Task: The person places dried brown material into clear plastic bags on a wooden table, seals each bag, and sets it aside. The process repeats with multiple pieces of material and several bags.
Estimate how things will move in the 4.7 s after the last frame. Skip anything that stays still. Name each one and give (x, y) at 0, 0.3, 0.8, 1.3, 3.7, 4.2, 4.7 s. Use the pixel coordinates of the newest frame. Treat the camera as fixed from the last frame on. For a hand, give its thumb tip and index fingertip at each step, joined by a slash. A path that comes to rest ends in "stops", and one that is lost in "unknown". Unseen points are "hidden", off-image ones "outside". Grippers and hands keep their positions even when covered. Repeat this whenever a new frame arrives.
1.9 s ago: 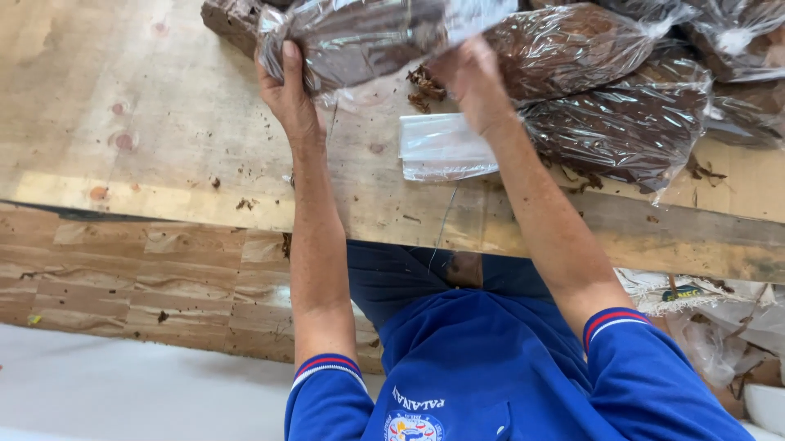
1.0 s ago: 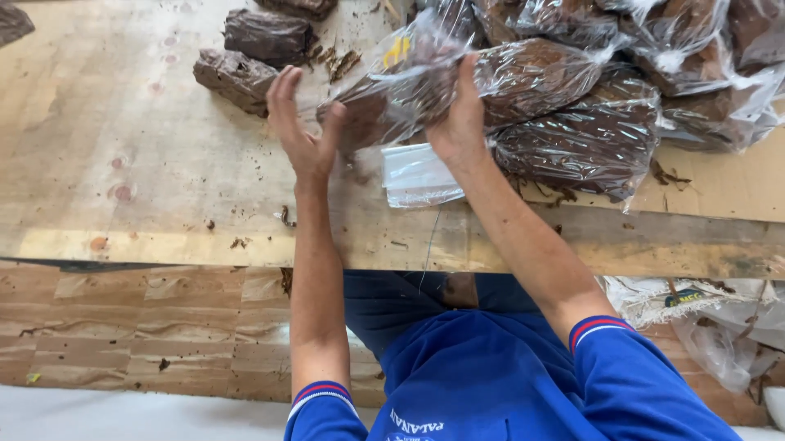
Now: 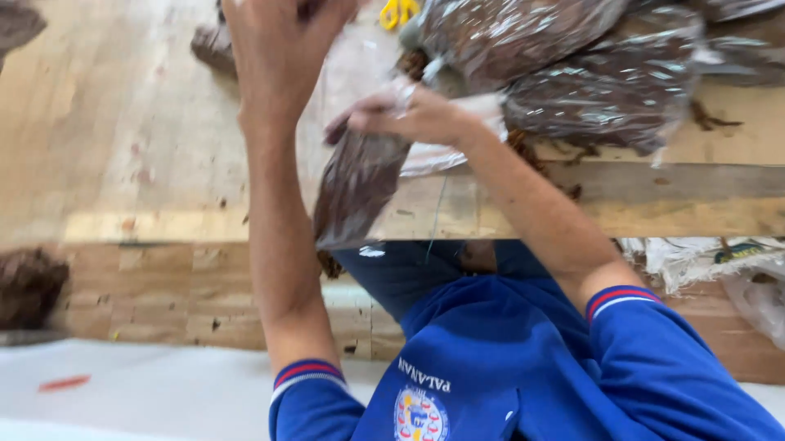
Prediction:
brown leaf bundle in clear plastic bag: (359, 184) (362, 116) (371, 108) (369, 125) (366, 116) (367, 119) (390, 26)
left hand: (355, 14)/(340, 35) (351, 95)/(342, 65) (332, 98)/(307, 84) (388, 110)/(373, 77) (354, 13)/(331, 51) (360, 34)/(341, 42) (378, 81)/(382, 87)
right hand: (348, 118)/(329, 126) (400, 33)/(378, 55) (425, 43)/(397, 43) (435, 53)/(403, 67) (361, 92)/(381, 74) (391, 91)/(399, 86) (407, 46)/(403, 28)

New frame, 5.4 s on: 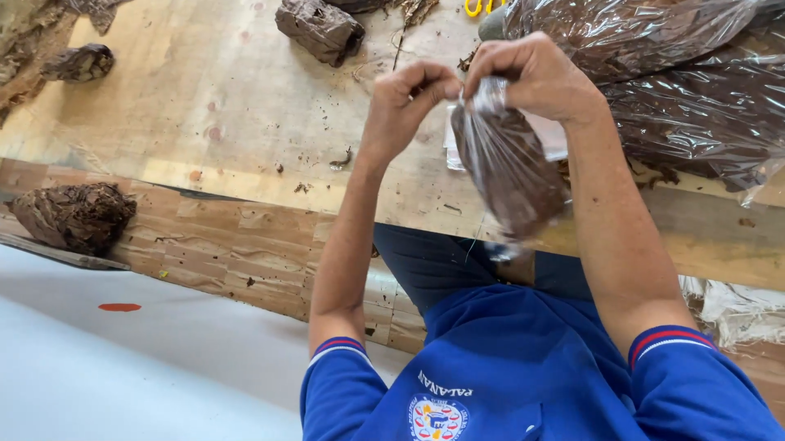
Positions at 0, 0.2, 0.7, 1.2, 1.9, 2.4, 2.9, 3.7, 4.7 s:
brown leaf bundle in clear plastic bag: (509, 165) (438, 140) (391, 94) (412, 68) (402, 64) (402, 51) (398, 49) (429, 44) (416, 53)
left hand: (453, 88)/(454, 82) (457, 43)/(455, 45) (477, 73)/(468, 55) (480, 59)/(478, 46) (466, 61)/(469, 58) (466, 60)/(465, 56) (455, 58)/(451, 51) (437, 49)/(431, 25) (438, 57)/(433, 42)
right hand: (483, 108)/(465, 96) (467, 63)/(461, 52) (475, 53)/(479, 49) (479, 49)/(480, 33) (475, 59)/(476, 58) (469, 52)/(473, 63) (455, 67)/(451, 41) (480, 71)/(461, 57) (444, 99)/(443, 57)

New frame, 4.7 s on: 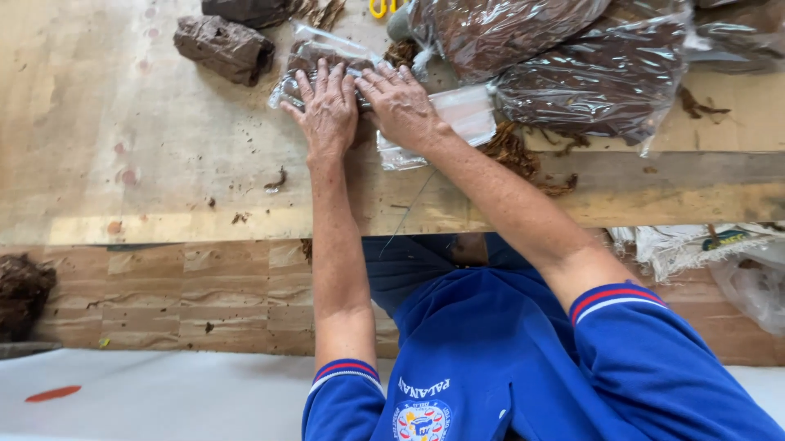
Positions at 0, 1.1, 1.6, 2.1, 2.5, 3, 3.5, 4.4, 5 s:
brown leaf bundle in clear plastic bag: (326, 76) (399, 31) outside outside outside outside outside stops
clear plastic bag: hidden hidden hidden hidden hidden hidden (394, 134) (383, 137) (385, 115)
left hand: (349, 77)/(342, 62) (266, 95)/(244, 75) (283, 84)/(275, 68) (285, 78)/(279, 65) (289, 73)/(289, 63) (290, 77)/(289, 66) (297, 76)/(296, 68) (362, 105)/(355, 104) (377, 123)/(361, 114)
right hand: (365, 115)/(355, 75) outside unknown

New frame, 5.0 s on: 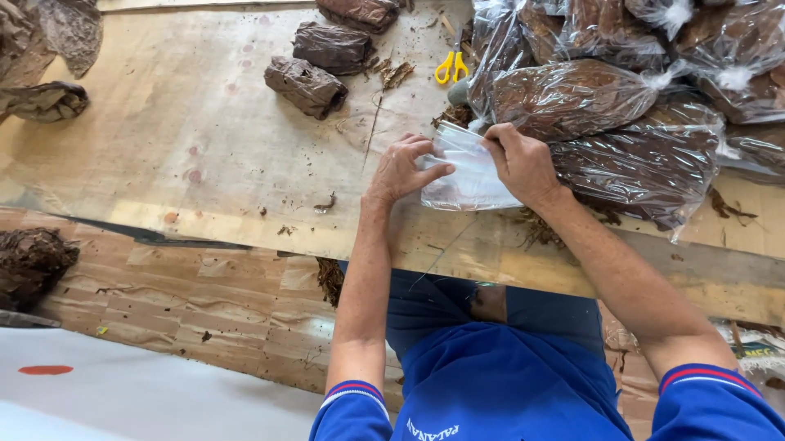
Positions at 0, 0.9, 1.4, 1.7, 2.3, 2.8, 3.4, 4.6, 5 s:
clear plastic bag: (466, 162) (480, 127) (462, 154) (463, 133) (442, 153) (435, 143) (427, 125) (444, 166) (475, 222)
left hand: (454, 167)/(439, 157) (433, 138)/(432, 135) (417, 126)/(414, 133) (425, 134)/(425, 128) (395, 115)/(406, 128) (358, 116)/(364, 115) (321, 121)/(329, 116) (404, 131)/(414, 136) (462, 196)/(450, 189)
right hand: (481, 143)/(486, 136) (525, 97)/(517, 105) (508, 112)/(473, 126) (504, 124)/(507, 113) (477, 147)/(483, 141) (505, 146)/(506, 134) (515, 122)/(527, 95) (503, 119)/(508, 108) (454, 177)/(446, 152)

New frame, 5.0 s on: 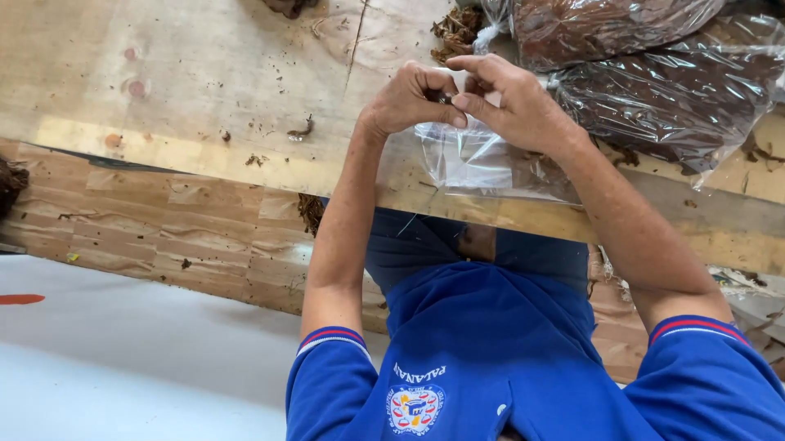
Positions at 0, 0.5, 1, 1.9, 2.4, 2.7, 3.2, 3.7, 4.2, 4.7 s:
clear plastic bag: (481, 157) (474, 125) (446, 130) (461, 101) (416, 50) (426, 36) (460, 52) (498, 43) (478, 60) (507, 41)
left hand: (466, 124)/(451, 114) (426, 51)/(428, 53) (436, 58)/(434, 57) (423, 35)/(425, 38) (502, 66)/(480, 53) (482, 59)/(472, 58) (414, 45)/(420, 59) (501, 95)/(480, 68) (442, 38)/(450, 36) (495, 28)/(496, 32)
right hand: (459, 99)/(450, 66) (495, 76)/(514, 60) (478, 78)/(473, 80) (500, 58)/(502, 59) (492, 42)/(493, 48) (500, 51)/(501, 55) (521, 38)/(492, 43) (522, 27)/(529, 31) (523, 47)/(514, 57) (516, 54)/(534, 65)

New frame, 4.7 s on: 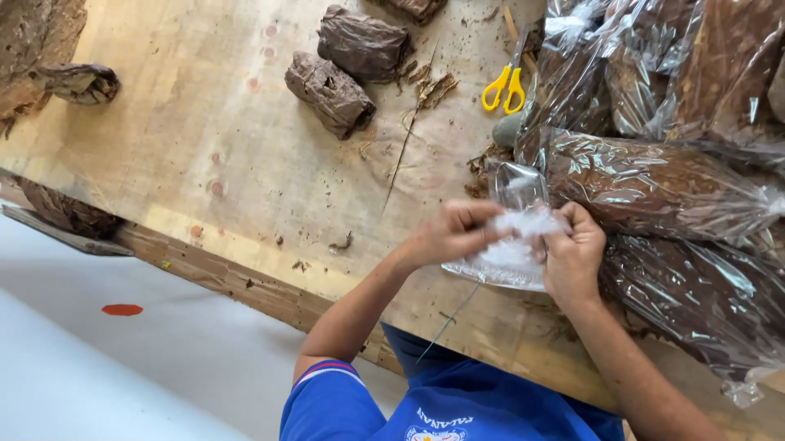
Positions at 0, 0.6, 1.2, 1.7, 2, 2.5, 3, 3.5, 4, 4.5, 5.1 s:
clear plastic bag: (521, 218) (504, 254) (503, 257) (530, 210) (516, 172) (466, 90) (451, 82) (427, 92) (427, 124) (433, 130) (435, 123)
dark brown dried leaf bundle: (364, 44) (373, 42) (386, 16) (384, 143) (402, 139) (447, 201) (458, 187) (449, 167) (437, 153) (441, 155) (450, 155)
left hand: (504, 224)/(505, 224) (366, 38)/(329, 27) outside (364, 130)/(372, 95) (377, 136)/(381, 109) (441, 208)/(463, 137) (445, 181)/(465, 124) (444, 150)/(426, 104) (435, 139)/(403, 124) (408, 140)/(404, 134) (388, 136)/(391, 126)
right hand: (536, 217)/(552, 233) (510, 237)/(532, 218) (516, 253)/(519, 226) (530, 228)/(539, 204) (533, 166)/(539, 130) (488, 79)/(498, 54) (476, 133)/(492, 76) (474, 126)/(492, 124) (450, 183)/(459, 174) (442, 169)/(453, 140) (463, 150)/(468, 136)

